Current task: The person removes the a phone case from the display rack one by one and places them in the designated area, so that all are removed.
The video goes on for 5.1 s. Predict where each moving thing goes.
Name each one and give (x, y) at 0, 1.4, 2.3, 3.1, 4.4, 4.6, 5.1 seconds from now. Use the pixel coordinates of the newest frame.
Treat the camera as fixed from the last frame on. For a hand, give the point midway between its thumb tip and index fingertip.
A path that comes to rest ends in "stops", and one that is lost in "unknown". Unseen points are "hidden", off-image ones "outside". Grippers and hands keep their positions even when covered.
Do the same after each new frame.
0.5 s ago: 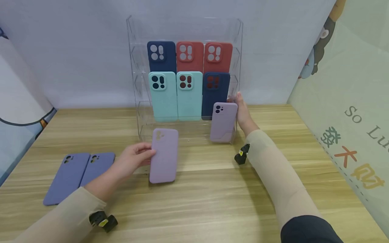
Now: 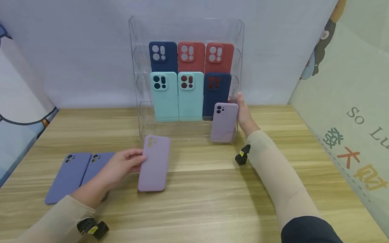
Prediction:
lilac phone case: (154, 163) (133, 172) (126, 175) (125, 174) (125, 174) (125, 174) (130, 174)
left hand: (147, 153) (124, 160) (118, 162) (117, 161) (113, 158) (112, 158) (110, 157)

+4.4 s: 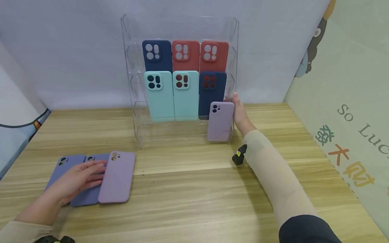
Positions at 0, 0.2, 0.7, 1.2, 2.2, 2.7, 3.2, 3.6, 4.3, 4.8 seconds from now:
lilac phone case: (221, 122) (221, 122) (221, 122) (221, 122) (221, 122) (221, 122) (221, 122) (220, 123) (213, 118) (208, 123)
left hand: (108, 160) (107, 160) (104, 159) (112, 155) (183, 130) (196, 122) (203, 120) (209, 120) (204, 118) (198, 121)

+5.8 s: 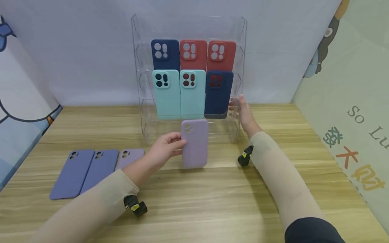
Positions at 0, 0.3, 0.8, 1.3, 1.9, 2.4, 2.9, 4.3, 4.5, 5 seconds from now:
lilac phone case: (195, 144) (189, 147) (185, 155) (175, 162) (163, 165) (153, 169) (152, 171) stops
left hand: (186, 139) (181, 142) (176, 148) (169, 152) (156, 152) (146, 155) (143, 156) (141, 135) (148, 120) (155, 95)

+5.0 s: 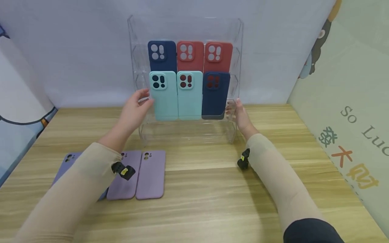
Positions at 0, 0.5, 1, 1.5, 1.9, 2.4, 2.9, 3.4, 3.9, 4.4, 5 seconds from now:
mint green phone case: (163, 95) (164, 96) (165, 97) (163, 93) (162, 90) (163, 99) (166, 123) (167, 146) (170, 162) (171, 170) (171, 171)
left hand: (151, 96) (154, 94) (157, 97) (155, 94) (154, 92) (155, 101) (157, 121) (158, 139) (163, 152) (164, 157) (161, 155)

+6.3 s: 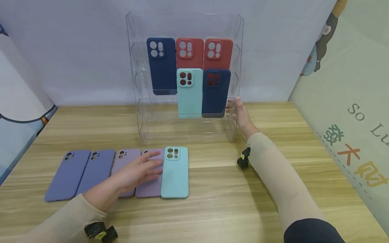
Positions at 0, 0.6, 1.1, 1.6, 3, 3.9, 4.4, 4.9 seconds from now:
mint green phone case: (190, 93) (190, 93) (190, 93) (190, 93) (179, 95) (187, 150) (193, 164) (199, 168)
left hand: (161, 154) (162, 150) (173, 118) (175, 97) (171, 103) (177, 147) (184, 158) (188, 161)

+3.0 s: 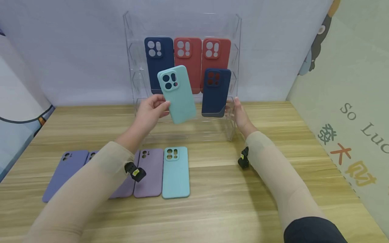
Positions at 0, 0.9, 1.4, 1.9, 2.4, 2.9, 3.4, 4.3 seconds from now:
mint green phone case: (177, 95) (186, 149) (191, 163) (197, 167) (198, 168) (202, 169) stops
left hand: (169, 102) (176, 146) (183, 158) (186, 160) (184, 160) (185, 160) (186, 157) (135, 91)

